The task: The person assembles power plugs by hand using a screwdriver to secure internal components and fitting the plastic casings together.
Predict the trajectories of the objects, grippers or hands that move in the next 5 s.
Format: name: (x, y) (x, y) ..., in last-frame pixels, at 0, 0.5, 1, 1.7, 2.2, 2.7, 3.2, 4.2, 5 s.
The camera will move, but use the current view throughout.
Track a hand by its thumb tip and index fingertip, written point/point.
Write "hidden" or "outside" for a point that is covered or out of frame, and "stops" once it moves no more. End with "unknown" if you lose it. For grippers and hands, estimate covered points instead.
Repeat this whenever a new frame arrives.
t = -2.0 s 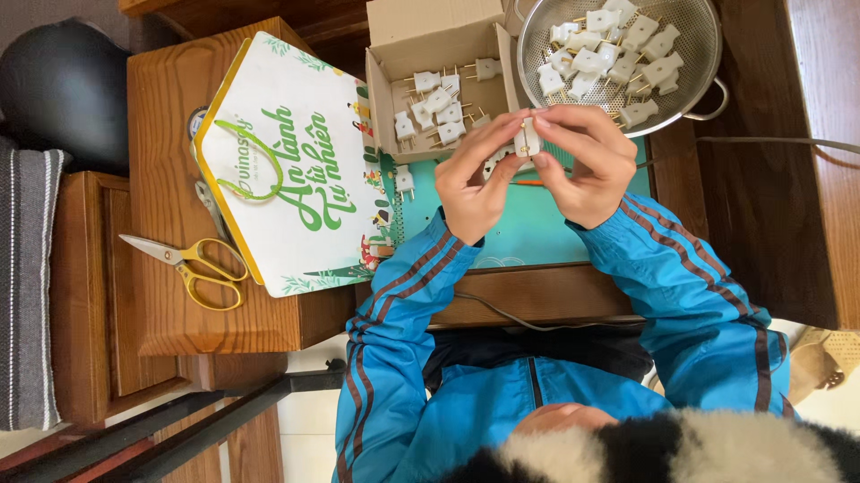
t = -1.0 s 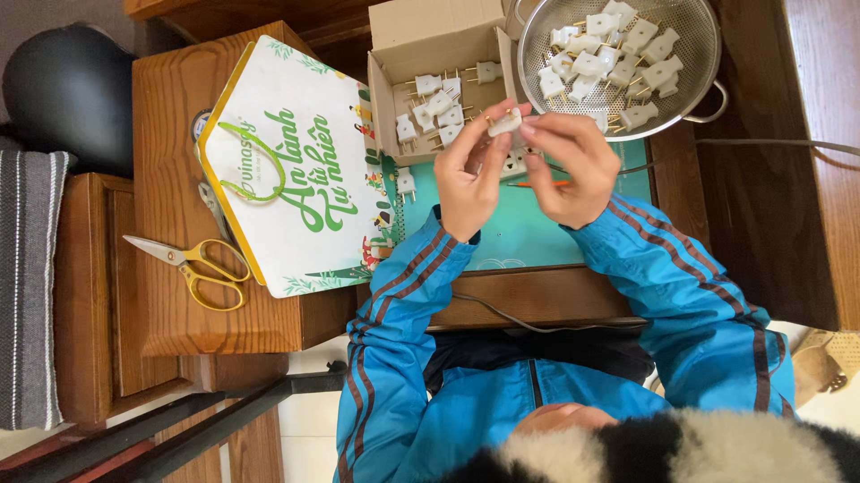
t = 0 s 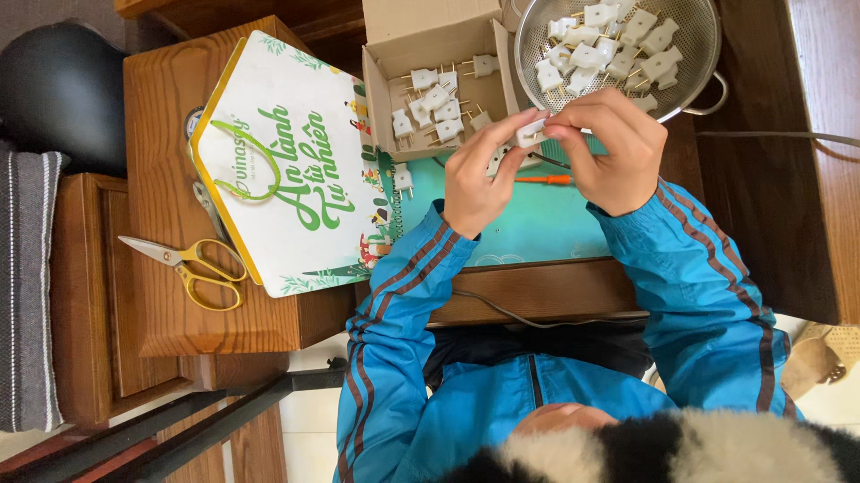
white plug body with brass prongs: (531, 133) (527, 161) (526, 163) (524, 113) (517, 117) (507, 119) (507, 120) (524, 133) (528, 128)
white plastic plug cover: (532, 130) (529, 156) (528, 157) (529, 116) (521, 118) (511, 120) (513, 121) (559, 125) (565, 128)
left hand: (523, 142)/(531, 113) (522, 159)/(525, 140) (525, 167)/(523, 143) (513, 129)/(506, 107) (501, 111)/(511, 95) (493, 104)/(504, 91) (491, 104)/(504, 89) (506, 136)/(519, 116) (513, 134)/(521, 114)
right hand: (551, 119)/(554, 122) (535, 166)/(538, 134) (533, 168)/(537, 142) (519, 127)/(530, 94) (522, 129)/(520, 102) (510, 131)/(509, 118) (510, 138)/(506, 131) (565, 121)/(546, 114) (524, 125)/(529, 122)

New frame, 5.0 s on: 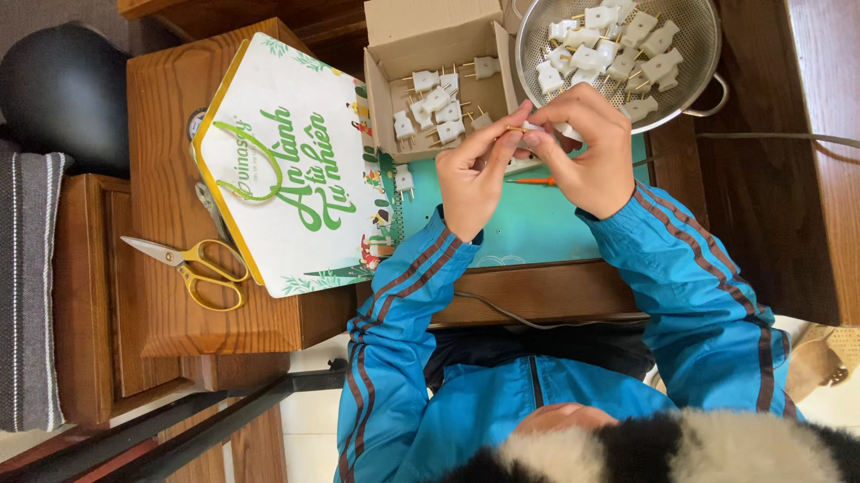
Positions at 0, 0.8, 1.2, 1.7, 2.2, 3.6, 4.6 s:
left hand: (515, 136)/(523, 116) (512, 134)/(516, 117) (513, 127)/(515, 113) (511, 125)/(513, 111) (514, 128)/(514, 114) (510, 129)/(487, 102) (520, 133)/(520, 116)
right hand: (526, 127)/(531, 124) (525, 127)/(528, 131) (522, 125)/(522, 127) (510, 139)/(519, 126) (510, 139)/(517, 124) (524, 125)/(515, 130) (532, 123)/(529, 124)

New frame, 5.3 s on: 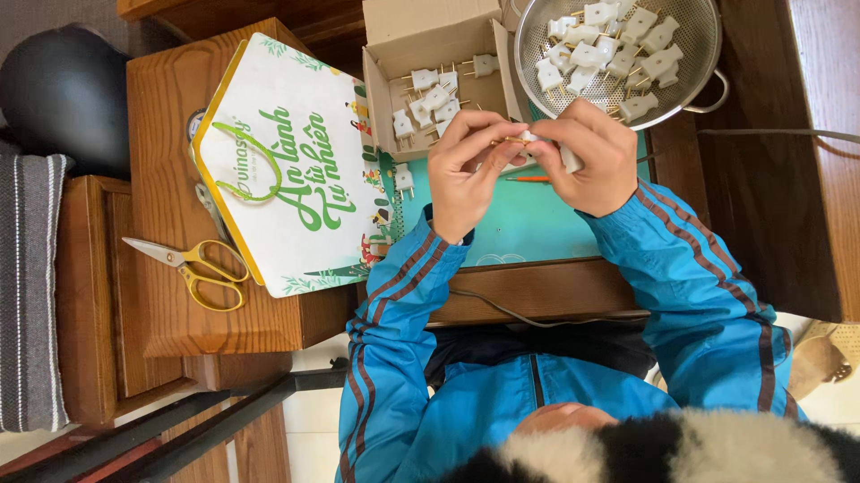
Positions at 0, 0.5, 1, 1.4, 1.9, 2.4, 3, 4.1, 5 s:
white plug body with brass prongs: (527, 140) (529, 152) (526, 156) (519, 128) (506, 118) stops
white plastic plug cover: (570, 158) (572, 171) (573, 170) (570, 148) (565, 124) (560, 112) (543, 112) (516, 124) (515, 116)
left hand: (519, 139)/(523, 125) (518, 152)/(521, 140) (517, 152)/(524, 141) (515, 132)/(518, 112) (494, 111)/(501, 99) (489, 108)/(495, 95) (488, 109)/(494, 96) (497, 115)/(508, 104) (497, 111)/(506, 98)
right hand: (533, 139)/(531, 133) (540, 148)/(530, 144) (537, 151)/(524, 136) (528, 125)/(522, 120) (528, 117)/(537, 70) (533, 111)/(544, 58) (526, 113)/(527, 89) (502, 125)/(505, 96) (504, 126)/(506, 113)

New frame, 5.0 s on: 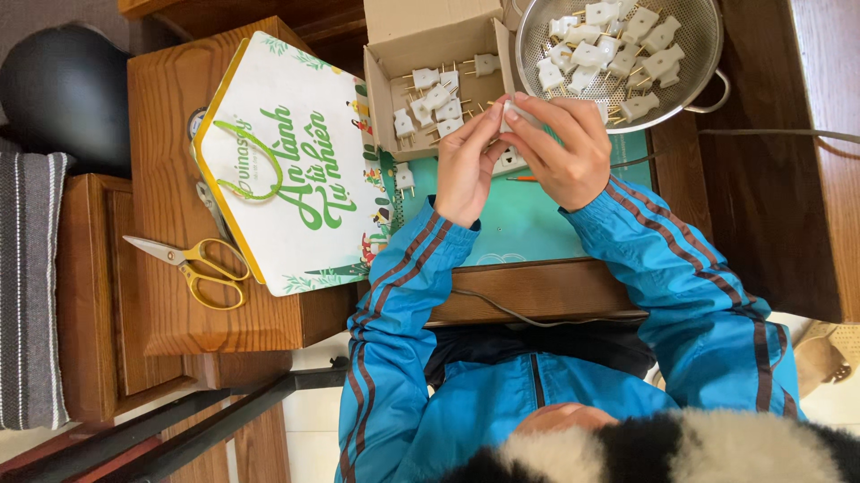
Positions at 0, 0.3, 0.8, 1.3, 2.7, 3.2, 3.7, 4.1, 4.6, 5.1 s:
white plug body with brass prongs: (511, 115) (508, 113) (508, 114) (518, 113) (514, 145) (502, 125) (424, 90) (423, 87) (435, 83) (451, 87)
white plastic plug cover: (516, 115) (513, 113) (515, 114) (523, 114) (516, 141) (504, 123) (427, 89) (425, 86) (438, 82) (452, 85)
left hand: (498, 110)/(507, 97) (494, 109)/(500, 97) (492, 108)/(501, 98) (511, 128)/(504, 97) (531, 150)/(524, 121) (514, 135)/(506, 105) (421, 97)/(403, 69) (422, 95)/(405, 70) (437, 97)/(415, 61) (455, 102)/(433, 72)
right hand: (505, 125)/(507, 112) (507, 118)/(505, 115) (508, 120)/(506, 117) (518, 124)/(511, 111) (515, 148)/(521, 141) (520, 131)/(519, 128) (506, 223)/(505, 216) (509, 225)/(510, 224) (505, 226)/(502, 230) (498, 225)/(505, 215)

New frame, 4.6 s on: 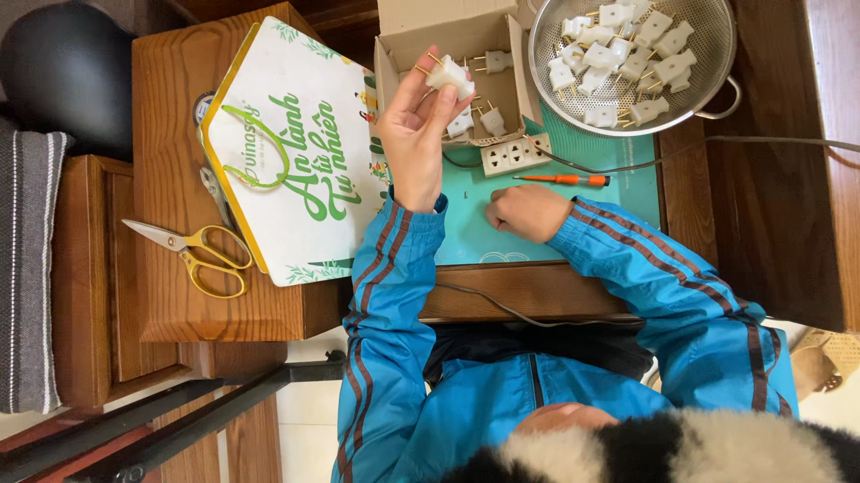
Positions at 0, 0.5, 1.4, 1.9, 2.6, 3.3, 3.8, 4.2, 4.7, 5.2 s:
white plug body with brass prongs: (450, 76) (465, 81) (529, 105) (536, 106) (538, 109) (537, 114) (536, 116) (529, 105) stops
white plastic plug cover: (453, 75) (466, 79) (530, 105) (538, 106) (539, 109) (538, 114) (537, 116) (530, 106) stops
left hand: (452, 90)/(430, 53) (469, 96)/(447, 66) (530, 127)/(519, 95) (533, 128)/(525, 95) (534, 130)/(529, 98) (536, 131)/(531, 101) (538, 133)/(533, 101) (528, 123)/(521, 94) (531, 124)/(515, 104) (529, 124)/(515, 104)
right hand: (508, 225)/(506, 228) (501, 223)/(509, 213) (538, 119)/(547, 119) (540, 110)/(551, 115) (544, 113)/(562, 109) (547, 124)/(554, 111) (547, 124)/(551, 114) (542, 112)/(546, 109) stops

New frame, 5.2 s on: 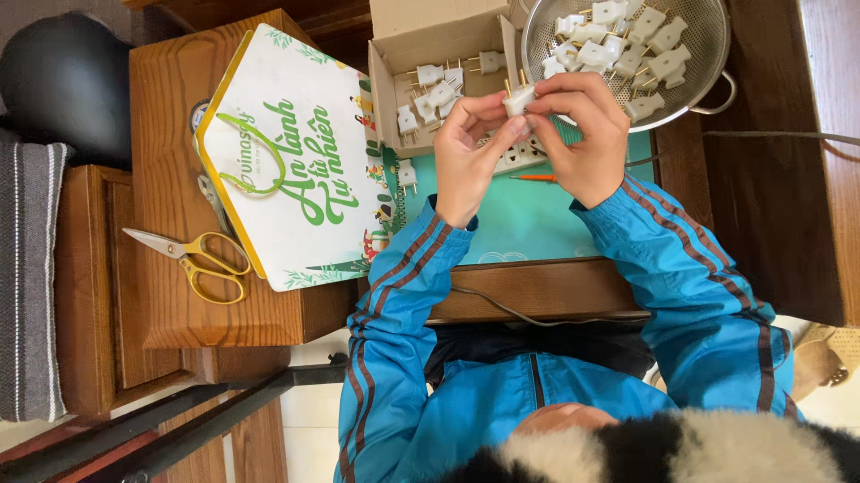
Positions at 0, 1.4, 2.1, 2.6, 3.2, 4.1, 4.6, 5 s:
white plug body with brass prongs: (520, 102) (525, 111) (536, 104) (518, 103) (511, 113) (537, 159) stops
white plastic plug cover: (521, 103) (525, 112) (536, 105) (518, 105) (511, 114) (536, 155) stops
left hand: (521, 124)/(507, 104) (521, 123)/(512, 93) (545, 131)/(534, 107) (521, 124)/(509, 100) (507, 134)/(502, 113) (529, 169)/(526, 149) (533, 170)/(530, 155) (542, 171)/(542, 155)
right hand: (531, 107)/(533, 107) (534, 114)/(547, 92) (541, 102)/(549, 82) (550, 91)/(538, 82) (515, 137)/(524, 79) (531, 168)/(538, 141) (526, 176)/(531, 157) (538, 173)/(541, 148)

